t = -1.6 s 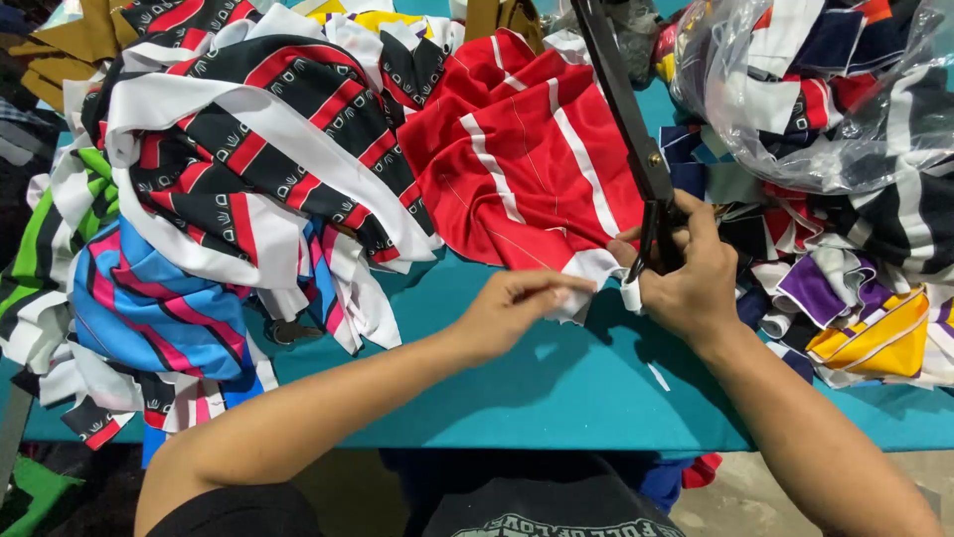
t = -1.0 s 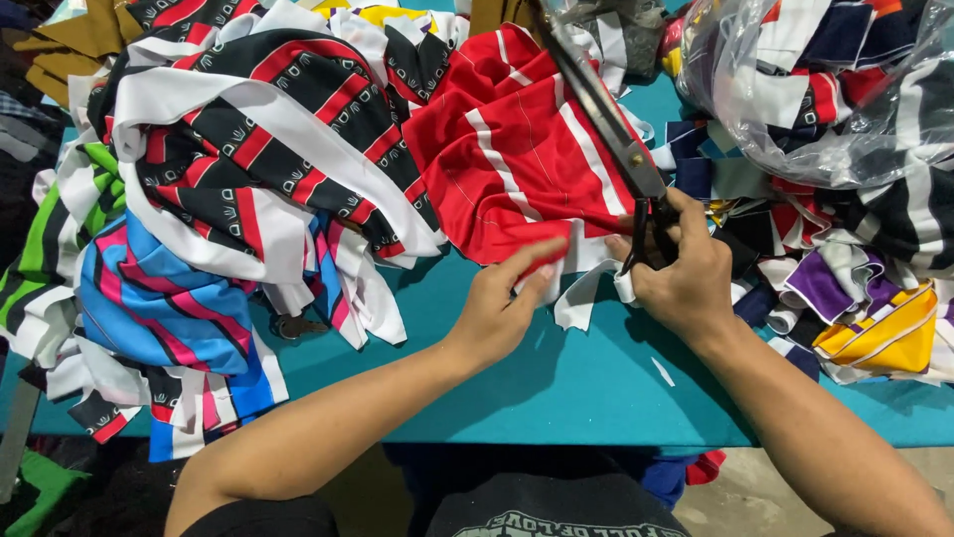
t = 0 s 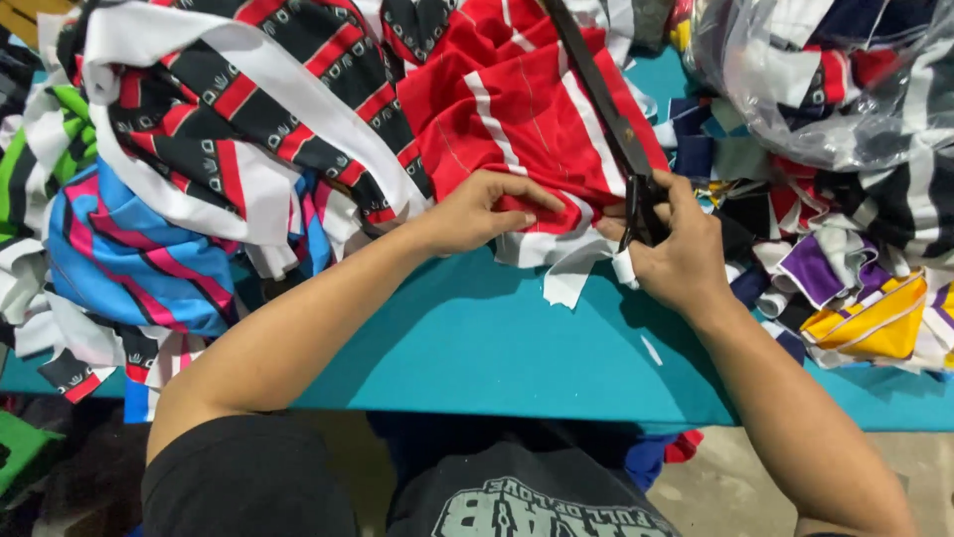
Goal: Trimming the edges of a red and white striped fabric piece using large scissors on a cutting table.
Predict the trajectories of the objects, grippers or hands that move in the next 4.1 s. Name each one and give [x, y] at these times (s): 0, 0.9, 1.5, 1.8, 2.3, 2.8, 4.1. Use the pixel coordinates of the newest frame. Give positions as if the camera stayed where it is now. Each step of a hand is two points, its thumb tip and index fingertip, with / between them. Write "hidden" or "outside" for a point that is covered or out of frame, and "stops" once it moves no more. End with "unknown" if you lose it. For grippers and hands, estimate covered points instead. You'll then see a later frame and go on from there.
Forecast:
large black scissors with cloth-wrapped handle: [623, 137] [649, 113] [625, 296] [605, 315] [589, 306] [584, 292] [579, 293]
red fabric with white stripes: [529, 127] [533, 111] [556, 109] [550, 103] [549, 105] [545, 103] [537, 105]
left hand: [536, 220]/[567, 206] [552, 188]/[573, 166] [529, 145]/[535, 94] [530, 156]/[534, 99] [535, 170]/[542, 109] [537, 195]/[551, 113] [548, 204]/[556, 114]
right hand: [597, 225]/[641, 175] [628, 217]/[669, 156] [701, 394]/[642, 327] [686, 411]/[625, 341] [644, 397]/[590, 331] [616, 394]/[579, 319] [581, 390]/[578, 322]

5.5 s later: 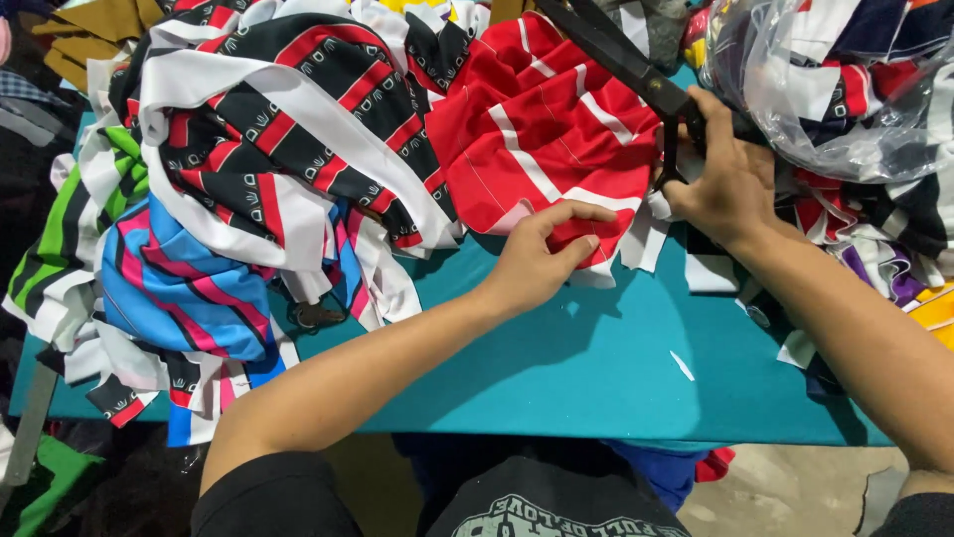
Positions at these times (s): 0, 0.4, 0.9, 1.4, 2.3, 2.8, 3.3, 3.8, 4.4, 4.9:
large black scissors with cloth-wrapped handle: [644, 81] [647, 127] [622, 101] [637, 108] [604, 189] [585, 185] [591, 187] stops
red fabric with white stripes: [549, 137] [566, 108] [549, 106] [556, 98] [564, 89] [559, 86] [570, 86] stops
left hand: [595, 240]/[615, 218] [542, 105]/[555, 74] [529, 117]/[538, 91] [519, 95]/[533, 64] [506, 93]/[498, 38] [535, 121]/[521, 45] [526, 103]/[517, 63] [548, 125]/[530, 49] [557, 131]/[535, 45] [558, 132]/[532, 44]
right hand: [674, 178]/[692, 94] [637, 205]/[616, 163] [610, 177]/[618, 98] [675, 205]/[621, 154] [684, 248]/[609, 234] [639, 256]/[585, 230] [639, 257]/[589, 230] [636, 265]/[588, 235] [630, 266]/[588, 236] [624, 271]/[587, 235]

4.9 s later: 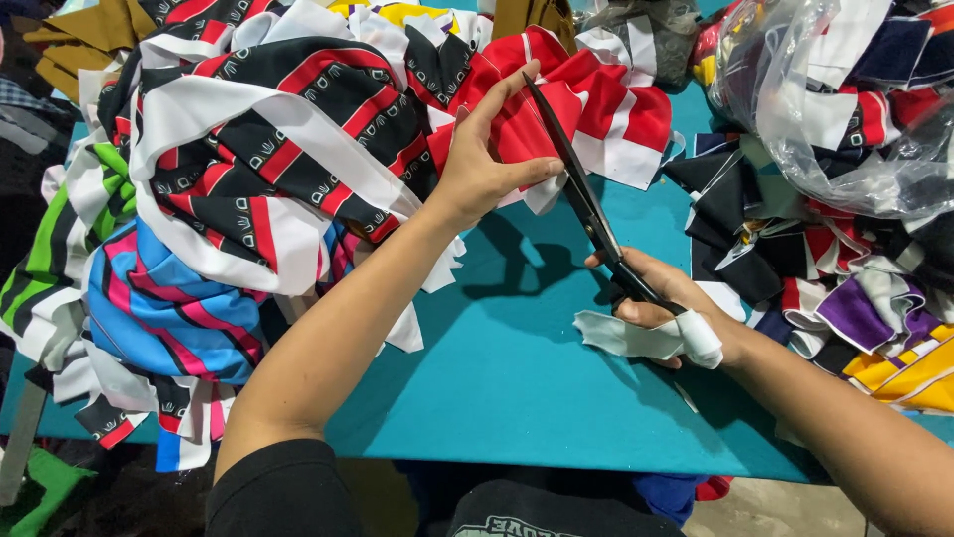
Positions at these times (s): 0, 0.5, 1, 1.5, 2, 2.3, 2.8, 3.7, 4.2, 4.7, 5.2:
left hand: [557, 160]/[531, 69] [533, 125]/[522, 63] [547, 152]/[531, 70] [516, 109]/[512, 73] [540, 143]/[531, 70] [535, 133]/[532, 79] [540, 144]/[529, 71] [532, 127]/[525, 74] [534, 131]/[520, 72] [537, 135]/[524, 74] [545, 147]/[528, 67]

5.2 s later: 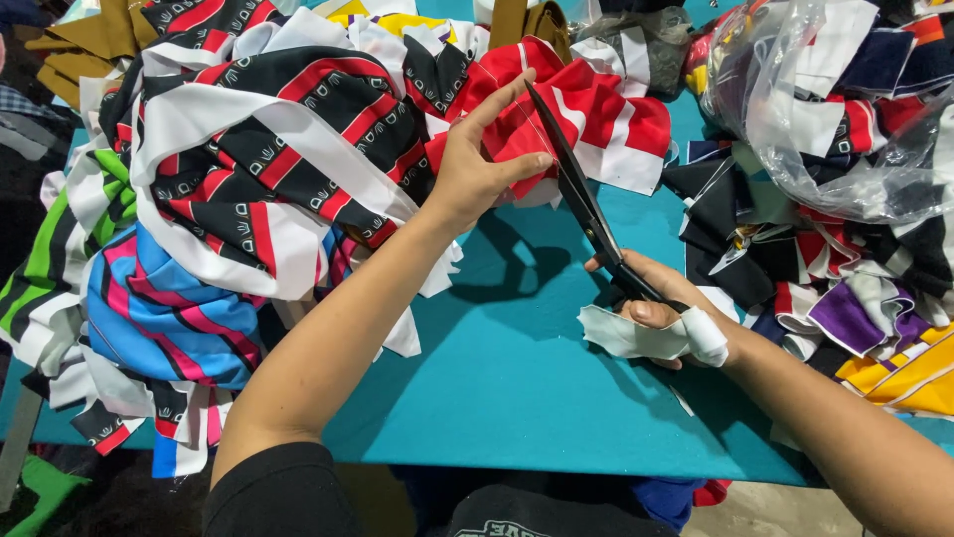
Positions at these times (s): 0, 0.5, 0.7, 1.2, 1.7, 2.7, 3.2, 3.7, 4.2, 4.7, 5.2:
left hand: [541, 154]/[524, 76] [550, 162]/[529, 80] [551, 163]/[530, 81] [553, 164]/[528, 79] [550, 164]/[528, 78] [541, 153]/[521, 73] [543, 155]/[521, 76] [501, 103]/[514, 76] [517, 134]/[513, 71] [534, 147]/[522, 75] [541, 151]/[524, 73]
right hand: [635, 307]/[588, 267] [627, 305]/[588, 266] [620, 308]/[584, 269] [616, 311]/[585, 264] [616, 310]/[584, 266] [620, 313]/[586, 269] [616, 311]/[584, 267] [611, 314]/[583, 270] [616, 311]/[584, 268] stops

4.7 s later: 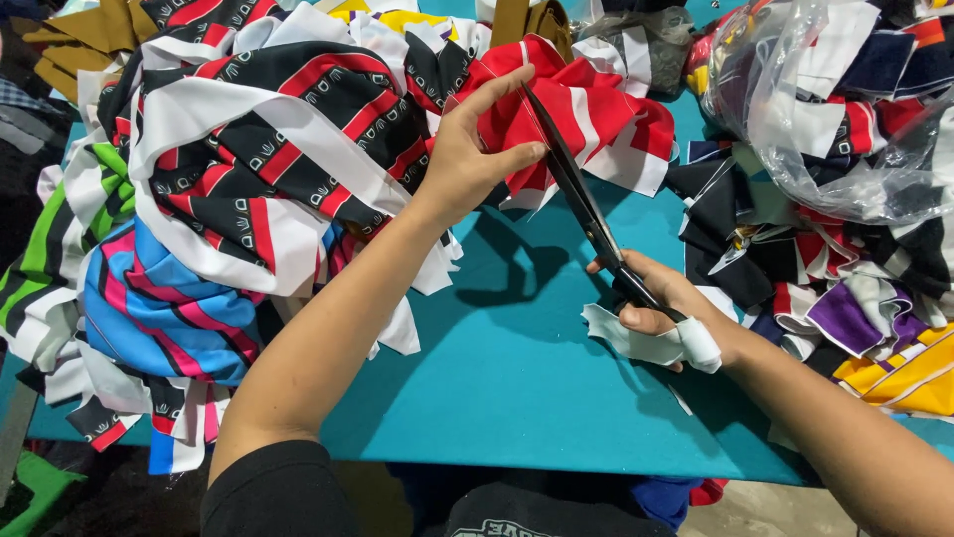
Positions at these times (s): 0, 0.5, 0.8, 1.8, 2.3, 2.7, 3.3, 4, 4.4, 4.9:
left hand: [536, 145]/[524, 72] [543, 149]/[526, 70] [540, 146]/[525, 70] [543, 155]/[525, 70] [548, 162]/[531, 73] [541, 147]/[528, 72] [537, 132]/[525, 77] [551, 162]/[537, 78] [551, 161]/[534, 72] [511, 111]/[506, 63]

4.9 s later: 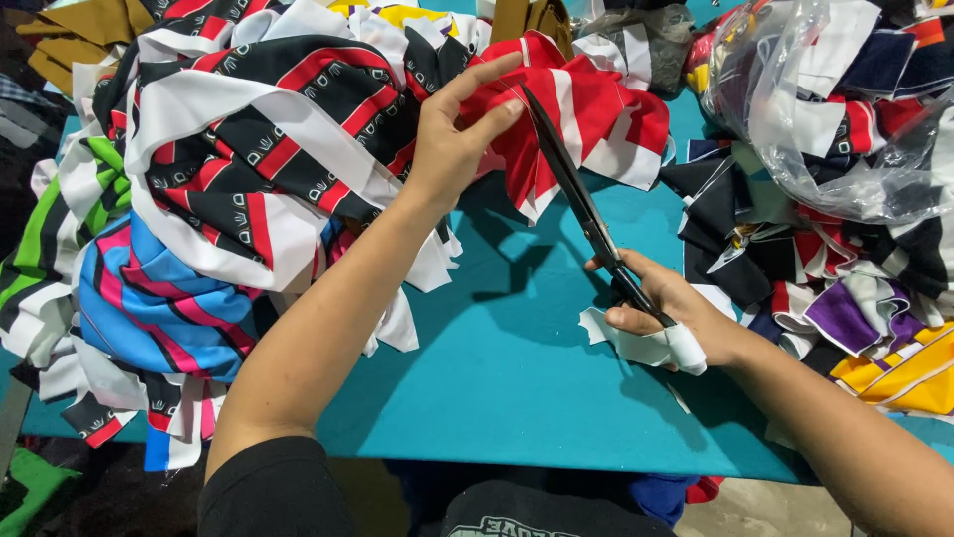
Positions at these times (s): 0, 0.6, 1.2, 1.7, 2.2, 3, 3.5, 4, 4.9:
left hand: [512, 108]/[507, 60] [530, 138]/[521, 65] [545, 149]/[527, 65] [549, 153]/[529, 67] [518, 105]/[523, 74] [553, 147]/[533, 67] [554, 153]/[525, 61] [532, 127]/[524, 69] [553, 153]/[531, 67]

